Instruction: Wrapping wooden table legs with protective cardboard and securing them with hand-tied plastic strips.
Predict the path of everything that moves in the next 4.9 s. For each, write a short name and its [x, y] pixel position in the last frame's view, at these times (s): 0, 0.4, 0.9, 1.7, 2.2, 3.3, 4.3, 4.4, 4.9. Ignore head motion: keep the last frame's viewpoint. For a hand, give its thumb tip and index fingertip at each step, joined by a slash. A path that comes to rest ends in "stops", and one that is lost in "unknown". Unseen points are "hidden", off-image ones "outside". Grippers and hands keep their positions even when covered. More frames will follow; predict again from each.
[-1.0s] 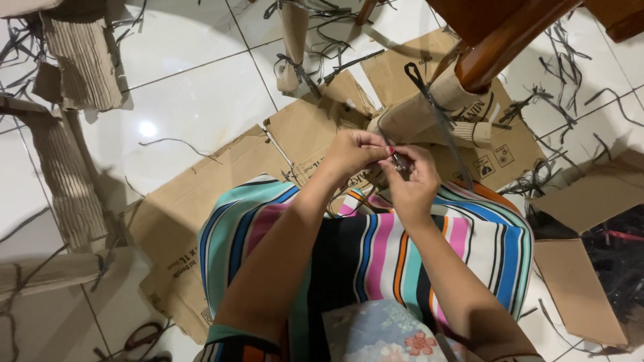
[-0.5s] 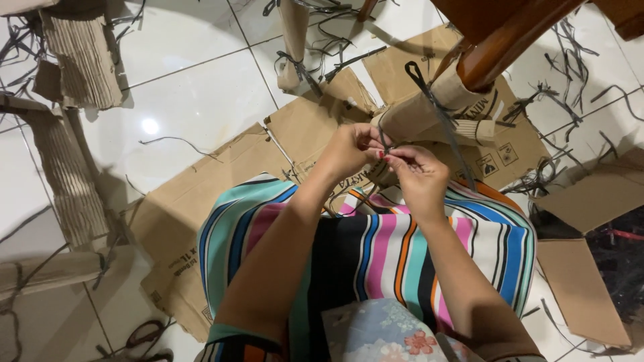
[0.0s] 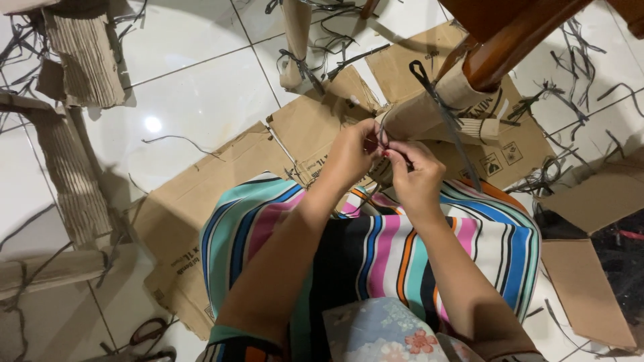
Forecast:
black plastic tying strip: [382, 144] [384, 139] [385, 140] [381, 143] [384, 142] [389, 128] [391, 129] [393, 130] [391, 123]
left hand: [384, 152]/[382, 144] [384, 149]/[384, 151] [390, 141]/[391, 147] [365, 124]/[376, 133] [354, 106]/[370, 114] [373, 115]/[379, 129] [378, 127]/[379, 136] [379, 130]/[382, 139] [378, 107]/[385, 113]
right hand: [387, 148]/[388, 142] [391, 148]/[391, 146] [396, 150]/[394, 146] [390, 152]/[396, 147] [383, 160]/[383, 162] [414, 145]/[410, 148] [414, 132]/[414, 135] [415, 130]/[413, 134] [403, 131]/[399, 138]

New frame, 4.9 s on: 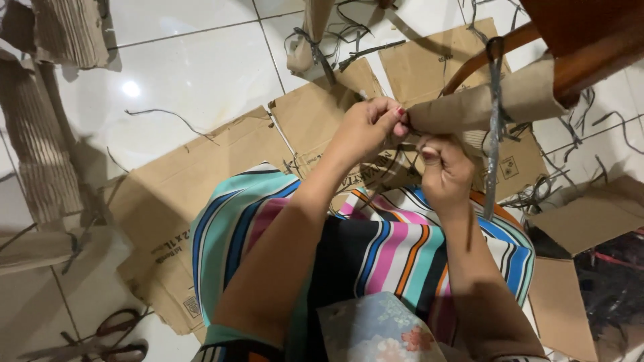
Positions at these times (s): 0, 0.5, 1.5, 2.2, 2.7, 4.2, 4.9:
black plastic tying strip: [412, 132] [404, 118] [399, 126] stops
left hand: [399, 112]/[405, 120] [395, 108]/[401, 115] [401, 124]/[398, 117] [395, 125]/[394, 118] [396, 131]/[395, 122] [394, 127]/[395, 120] [381, 127]/[383, 124]
right hand: [426, 143]/[418, 149] [422, 136]/[413, 143] [360, 148]/[368, 150] [391, 130]/[403, 129] [399, 121]/[403, 122] [408, 125]/[400, 133] [412, 133]/[406, 134]

